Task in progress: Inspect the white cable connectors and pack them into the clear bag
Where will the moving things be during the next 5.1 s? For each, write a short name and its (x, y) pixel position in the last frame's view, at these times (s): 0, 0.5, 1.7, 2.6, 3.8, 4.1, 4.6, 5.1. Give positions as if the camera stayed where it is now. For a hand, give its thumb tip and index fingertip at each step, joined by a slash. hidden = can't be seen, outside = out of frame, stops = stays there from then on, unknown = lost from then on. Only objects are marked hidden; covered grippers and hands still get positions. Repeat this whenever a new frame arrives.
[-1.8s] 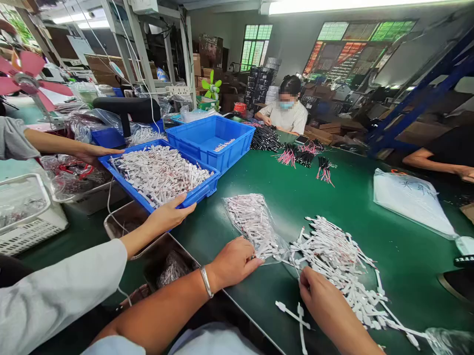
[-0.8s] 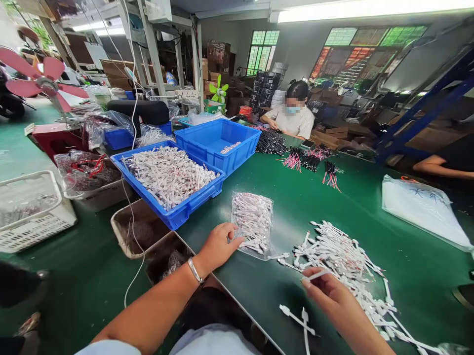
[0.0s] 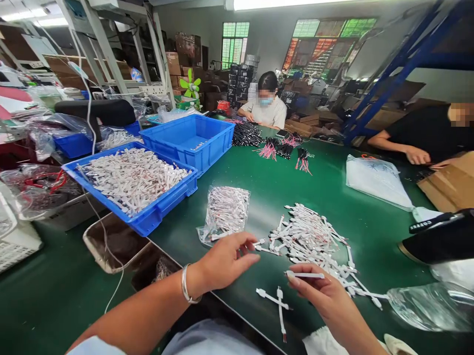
white cable connector: (304, 274) (325, 270) (303, 260) (312, 264) hidden hidden hidden hidden
small white wiping rag: (398, 346) (398, 346) (398, 346) (418, 354) outside outside outside outside
large white cloth: (324, 343) (324, 343) (324, 343) (324, 343) outside outside outside outside
left hand: (254, 257)/(256, 246) (306, 273)/(310, 274) (302, 252)/(292, 264) (309, 266)/(305, 264) (335, 343)/(344, 354) outside outside/(373, 348) (418, 327)/(378, 334)
right hand: (290, 274)/(289, 271) (313, 269)/(308, 266) (316, 267)/(309, 280) (413, 324)/(403, 320) outside/(427, 342) outside outside outside/(386, 322)

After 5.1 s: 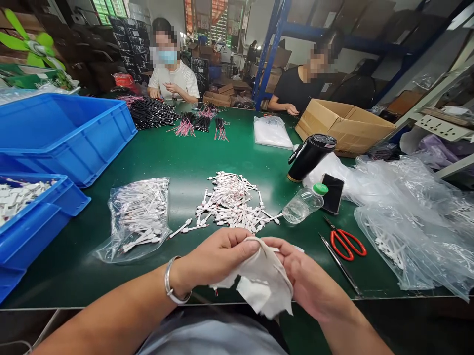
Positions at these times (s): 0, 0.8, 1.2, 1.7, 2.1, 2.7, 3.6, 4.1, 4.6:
small white wiping rag: (267, 269) (357, 206) (332, 194) (348, 205) (334, 231) (303, 288) (281, 279) (274, 284) (276, 289)
clear bottle with green cap: (304, 204) (304, 204) (308, 204) (326, 207) (320, 206) stops
left hand: (265, 242)/(253, 259) (224, 249)/(227, 253) (184, 260)/(189, 257) (228, 286)/(231, 294) (245, 283)/(246, 288) (250, 280)/(249, 285) (253, 279)/(250, 281) (248, 275)/(246, 277) (248, 282)/(244, 292)
right hand: (288, 261)/(263, 244) (351, 193)/(361, 197) (309, 195)/(326, 188) (340, 193)/(356, 195) (318, 223)/(316, 216) (274, 296)/(258, 284) (289, 286)/(273, 276) (283, 292)/(264, 286) (282, 296)/(263, 290)

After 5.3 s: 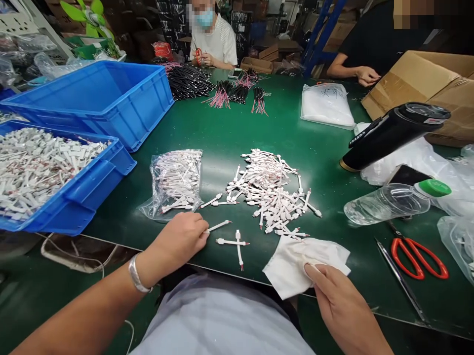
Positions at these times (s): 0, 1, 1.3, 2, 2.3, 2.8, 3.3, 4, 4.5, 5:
white cable connector: (216, 227) (170, 207) hidden hidden hidden hidden hidden hidden hidden hidden
white cable connector: (232, 243) (232, 243) (232, 242) (284, 258) (287, 271) (291, 275) (285, 273) (281, 269) (292, 274) (293, 276)
small white wiping rag: (309, 264) (306, 266) (309, 269) (336, 263) (302, 273) (314, 281) (297, 281) (290, 270) (340, 242) (448, 186)
left hand: (209, 231)/(205, 236) (176, 211)/(181, 220) (219, 247)/(225, 239) (278, 260)/(277, 261) (285, 270)/(280, 268) (283, 268)/(276, 273) (281, 268)/(274, 273) (279, 268)/(271, 276) (281, 269)/(276, 275) (281, 270)/(278, 274)
right hand: (315, 282)/(301, 268) (312, 281)/(299, 266) (315, 285)/(300, 270) (330, 269)/(324, 254) (311, 286)/(292, 270) (325, 290)/(300, 282) (309, 297)/(289, 281) (301, 284)/(286, 269) (345, 256)/(331, 245) (418, 189)/(437, 176)

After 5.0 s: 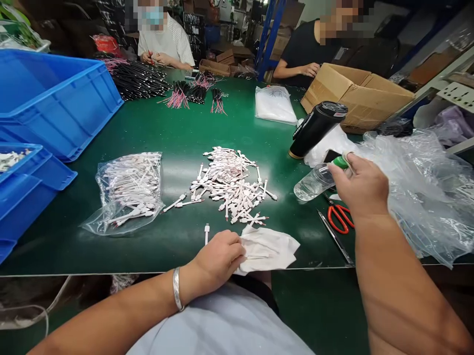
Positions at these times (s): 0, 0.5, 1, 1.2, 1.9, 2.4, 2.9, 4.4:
white cable connector: (256, 257) (255, 258) (255, 257) (251, 257) (249, 255) (246, 253) (257, 251) (251, 245)
small white wiping rag: (348, 163) (347, 167) (346, 173) (263, 253) (258, 258) (253, 250) (270, 247) (262, 246)
left hand: (245, 255)/(244, 260) (245, 256)/(246, 257) (245, 256)/(246, 261) (245, 256)/(245, 261) (246, 254)/(244, 261) (247, 254)/(244, 261) (248, 249)/(246, 255) (246, 246)/(245, 251)

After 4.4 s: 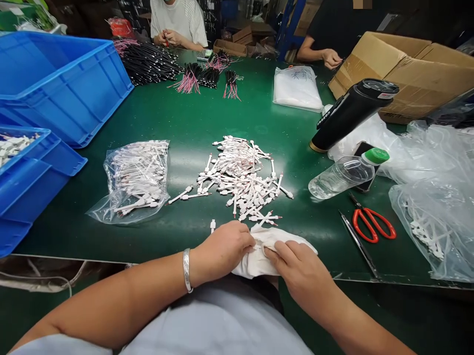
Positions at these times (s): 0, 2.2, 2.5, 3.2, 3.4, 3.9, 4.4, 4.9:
white cable connector: (259, 247) (188, 245) (192, 256) (120, 227) (110, 213) hidden hidden hidden
white cable connector: (213, 227) (213, 227) (213, 227) (213, 227) (213, 227) (211, 242) (219, 231) (260, 255)
small white wiping rag: (272, 248) hidden (203, 255) (229, 265) (259, 250) (301, 253) (266, 260) (288, 267)
left hand: (253, 246)/(253, 252) (174, 251)/(180, 254) (189, 261)/(191, 263) (109, 251)/(120, 251) (101, 228)/(108, 236) (198, 232)/(214, 227) (202, 236)/(204, 241) (246, 253)/(249, 255)

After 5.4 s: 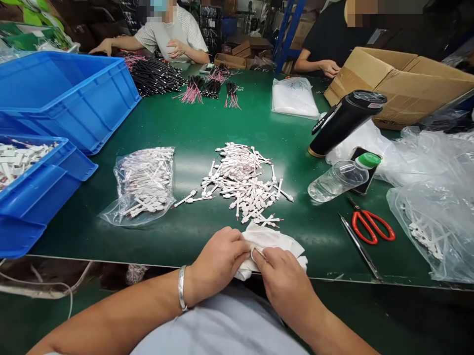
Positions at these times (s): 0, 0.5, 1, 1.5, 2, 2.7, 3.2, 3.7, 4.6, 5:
white cable connector: (251, 252) (258, 249) (257, 248) (261, 247) (255, 259) (253, 258) (255, 259) (255, 260) (175, 238) (113, 220)
small white wiping rag: (257, 253) (279, 255) (275, 254) (285, 253) (272, 265) (260, 258) (268, 250) (272, 259) (266, 250) (264, 247)
left hand: (248, 251)/(250, 256) (249, 251)/(245, 259) (249, 251)/(246, 259) (248, 253)/(248, 258) (249, 258)/(249, 262) (250, 257)/(247, 264) (249, 257)/(247, 265) (249, 258)/(247, 264) (187, 243)/(188, 243) (134, 223)/(139, 222)
right hand: (268, 262)/(252, 254) (290, 263)/(272, 255) (278, 259)/(264, 253) (289, 260)/(275, 245) (279, 269)/(261, 263) (271, 269)/(254, 257) (278, 257)/(259, 247) (279, 268)/(261, 258) (270, 258)/(260, 244) (266, 261)/(260, 244)

